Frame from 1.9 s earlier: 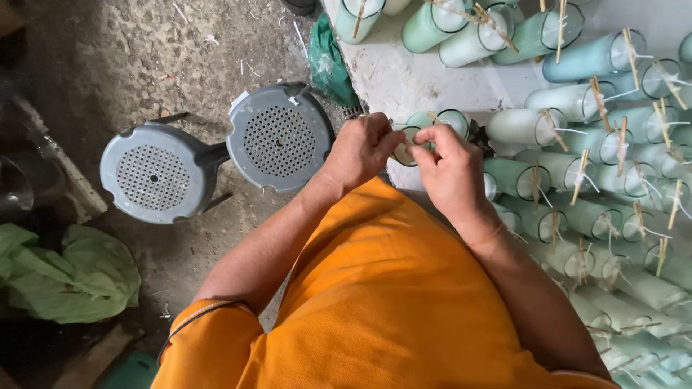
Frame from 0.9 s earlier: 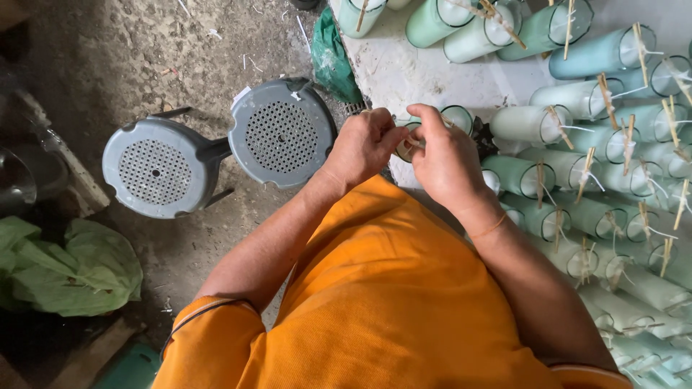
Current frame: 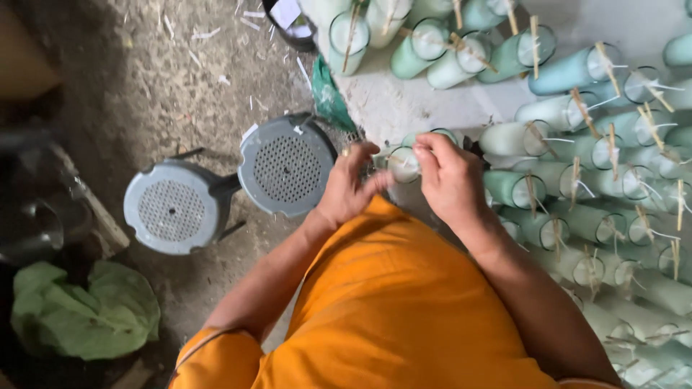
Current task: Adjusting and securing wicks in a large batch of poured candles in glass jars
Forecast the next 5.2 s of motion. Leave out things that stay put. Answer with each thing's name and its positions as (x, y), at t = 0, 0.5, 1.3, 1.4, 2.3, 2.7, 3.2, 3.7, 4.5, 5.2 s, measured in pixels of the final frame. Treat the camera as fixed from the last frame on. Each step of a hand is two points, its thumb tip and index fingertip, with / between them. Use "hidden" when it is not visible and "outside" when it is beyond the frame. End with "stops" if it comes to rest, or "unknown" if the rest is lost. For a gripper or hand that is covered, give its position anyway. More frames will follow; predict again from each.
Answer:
pale green candle in glass jar: (400, 164) (401, 161) (396, 132) (392, 107) (382, 70) stops
green candle in glass jar: (435, 137) (435, 137) (435, 116) (436, 108) (427, 85) stops
white candle in glass jar: (471, 191) (471, 191) (471, 191) (471, 191) (471, 191) (474, 200) (399, 126) (387, 114) stops
white candle in glass jar: (516, 138) (516, 138) (516, 138) (516, 138) (516, 138) (516, 138) (516, 138) (511, 137) (455, 176) (455, 176)
left hand: (394, 175)/(378, 148) (400, 181)/(396, 140) (401, 153)/(401, 101) (398, 127)/(391, 75) (409, 164)/(399, 125) (456, 219)/(467, 176) (407, 143)/(384, 106) (398, 144)/(368, 116) (452, 169)/(439, 171) (450, 167)/(442, 177)
right hand: (418, 147)/(416, 140) (482, 165)/(485, 157) (443, 136)/(444, 79) (431, 126)/(442, 70) (540, 182)/(554, 169) (570, 210)/(581, 204) (544, 163)/(555, 153) (519, 153)/(520, 162) (473, 179)/(485, 167) (469, 171)/(469, 174)

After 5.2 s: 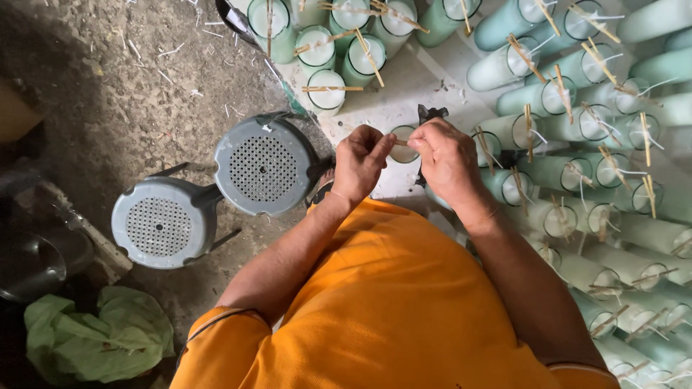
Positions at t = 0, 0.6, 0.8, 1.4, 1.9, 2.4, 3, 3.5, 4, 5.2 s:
white candle in glass jar: (403, 145) (401, 147) (400, 148) (400, 147) (401, 147) (402, 146) (422, 72) stops
mint green candle in glass jar: (484, 148) (484, 148) (484, 148) (484, 148) (484, 148) (484, 148) (484, 148) (482, 151) (404, 133) (390, 131)
left hand: (393, 136)/(388, 148) (391, 136)/(386, 149) (391, 136)/(386, 149) (392, 134)/(387, 147) (393, 135)/(388, 148) (394, 136)/(393, 137) (404, 147)/(396, 131) (455, 171)/(479, 130) (402, 154)/(396, 113) (379, 120)/(375, 132)
right hand: (412, 137)/(412, 140) (404, 138)/(394, 126) (406, 142)/(390, 126) (406, 148)/(392, 132) (410, 138)/(396, 127) (401, 170)/(396, 121) (421, 92)/(435, 34) (508, 109)/(538, 78) (471, 131)/(468, 115) (394, 119)/(400, 104)

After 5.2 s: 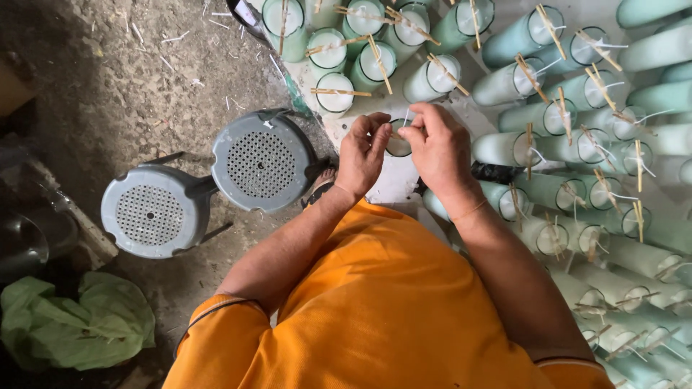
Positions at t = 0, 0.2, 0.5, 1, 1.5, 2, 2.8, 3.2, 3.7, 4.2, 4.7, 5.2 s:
mint green candle in glass jar: (398, 138) (391, 138) (389, 140) (390, 141) (393, 139) (389, 141) (399, 130) (403, 111) stops
pale blue candle in glass jar: (434, 203) (434, 203) (434, 203) (434, 203) (434, 203) (434, 203) (434, 203) (434, 203) (443, 201) (397, 159) stops
left hand: (387, 125)/(381, 138) (386, 126)/(382, 137) (387, 125)/(381, 138) (386, 126)/(381, 138) (386, 125)/(381, 137) (386, 124)/(380, 137) (401, 148)/(386, 112) (405, 162)/(384, 134) (440, 223)/(460, 185) (402, 195)/(394, 137) (389, 153)/(387, 152) (386, 156)/(383, 157)
right hand: (402, 127)/(409, 112) (399, 129)/(402, 111) (396, 141)/(390, 123) (401, 139)/(393, 116) (400, 140)/(391, 115) (398, 136)/(385, 125) (486, 156)/(483, 145) (524, 202)/(519, 195) (501, 187)/(496, 182) (413, 172)/(410, 160) (405, 163)/(403, 160) (401, 154)/(406, 153)

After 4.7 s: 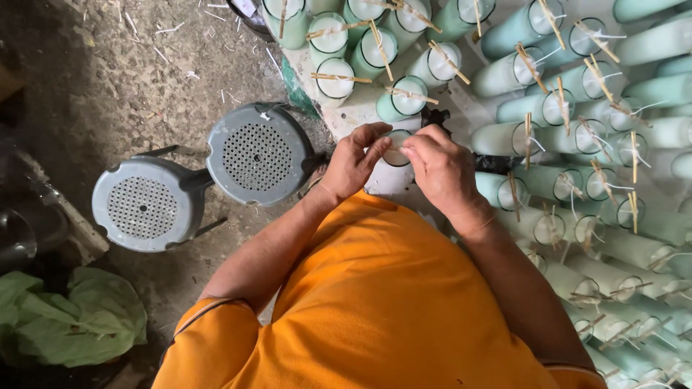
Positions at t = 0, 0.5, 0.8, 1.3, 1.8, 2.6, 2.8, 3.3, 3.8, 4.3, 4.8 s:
pale blue candle in glass jar: (397, 148) (397, 149) (395, 150) (392, 151) (393, 149) (396, 150) (395, 149) (359, 120) stops
white candle in glass jar: (507, 139) (507, 139) (507, 139) (507, 139) (507, 139) (507, 139) (507, 139) (507, 139) (501, 135) (413, 162) (412, 162)
left hand: (390, 137)/(387, 137) (387, 140)/(384, 142) (387, 141)/(382, 144) (390, 135)/(382, 142) (389, 136)/(382, 144) (396, 176)/(381, 129) (396, 172)/(385, 130) (370, 139)/(342, 103) (378, 175)/(367, 176) (405, 151)/(397, 143) (407, 150)/(394, 159)
right hand: (406, 148)/(404, 145) (402, 139)/(407, 137) (398, 141)/(400, 136) (398, 148)/(390, 130) (402, 150)/(390, 129) (428, 139)/(419, 124) (450, 139)/(449, 124) (497, 152)/(513, 145) (500, 151)/(506, 159) (421, 181)/(422, 185) (420, 160)/(418, 154)

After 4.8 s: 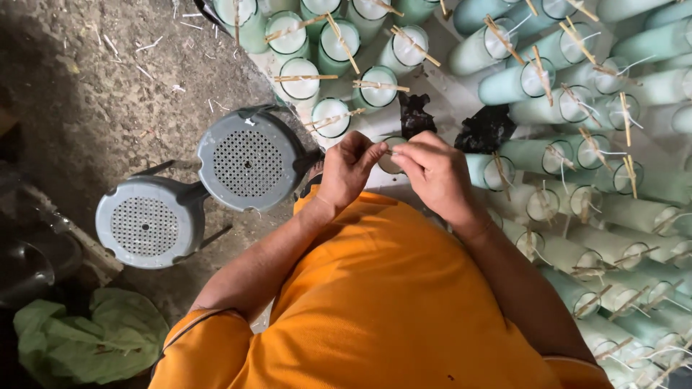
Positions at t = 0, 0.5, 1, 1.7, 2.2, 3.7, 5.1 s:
white candle in glass jar: (393, 155) (391, 155) (388, 155) (383, 155) (384, 154) (393, 134) hidden
bluish white candle in glass jar: (484, 46) (484, 46) (484, 46) (484, 46) (484, 46) (484, 46) (467, 107)
left hand: (384, 143)/(373, 154) (382, 142)/(373, 157) (382, 143)/(372, 157) (381, 142)/(371, 159) (382, 142)/(373, 156) (363, 175)/(356, 180) (472, 100)/(479, 105)
right hand: (394, 154)/(391, 148) (397, 153)/(401, 155) (390, 146)/(401, 133) (390, 153)/(378, 140) (393, 159)/(383, 132) (381, 160)/(384, 110) (487, 99)/(487, 92)

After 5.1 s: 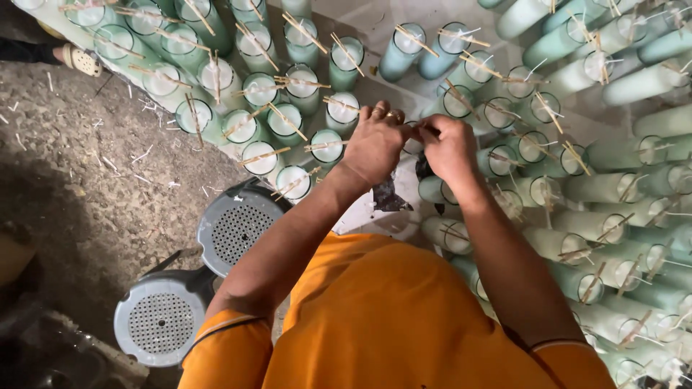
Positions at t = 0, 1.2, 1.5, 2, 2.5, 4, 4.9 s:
bluish white candle in glass jar: (412, 138) (409, 138) (410, 138) (410, 141) (410, 140) (383, 85) (391, 90)
left hand: (402, 136)/(410, 138) (403, 132)/(409, 133) (402, 131)/(407, 130) (401, 137)/(408, 130) (402, 137)/(405, 132) (326, 216)/(326, 204) (456, 173)/(445, 174)
right hand: (418, 131)/(416, 126) (418, 135)/(415, 127) (409, 137)/(410, 115) (408, 145)/(405, 126) (415, 135)/(409, 121) (388, 106)/(398, 60) (461, 194)/(466, 187)

